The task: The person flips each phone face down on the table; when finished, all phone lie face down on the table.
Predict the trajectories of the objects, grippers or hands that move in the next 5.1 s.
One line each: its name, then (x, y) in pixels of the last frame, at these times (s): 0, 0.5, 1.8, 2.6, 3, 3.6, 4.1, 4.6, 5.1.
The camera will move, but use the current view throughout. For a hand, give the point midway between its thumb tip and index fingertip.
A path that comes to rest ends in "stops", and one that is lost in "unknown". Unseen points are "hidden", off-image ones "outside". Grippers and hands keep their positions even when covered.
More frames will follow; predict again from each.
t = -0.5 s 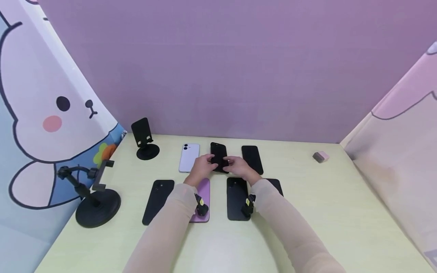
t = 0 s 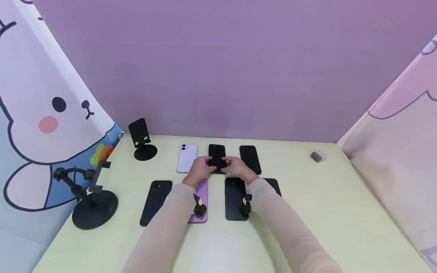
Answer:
left hand: (213, 163) (213, 162) (245, 166) (246, 166) (246, 165) (252, 161) (253, 156) (250, 156) (247, 160)
right hand: (220, 164) (220, 164) (252, 164) (253, 166) (253, 161) (256, 156) (255, 156) (252, 161) (251, 164)

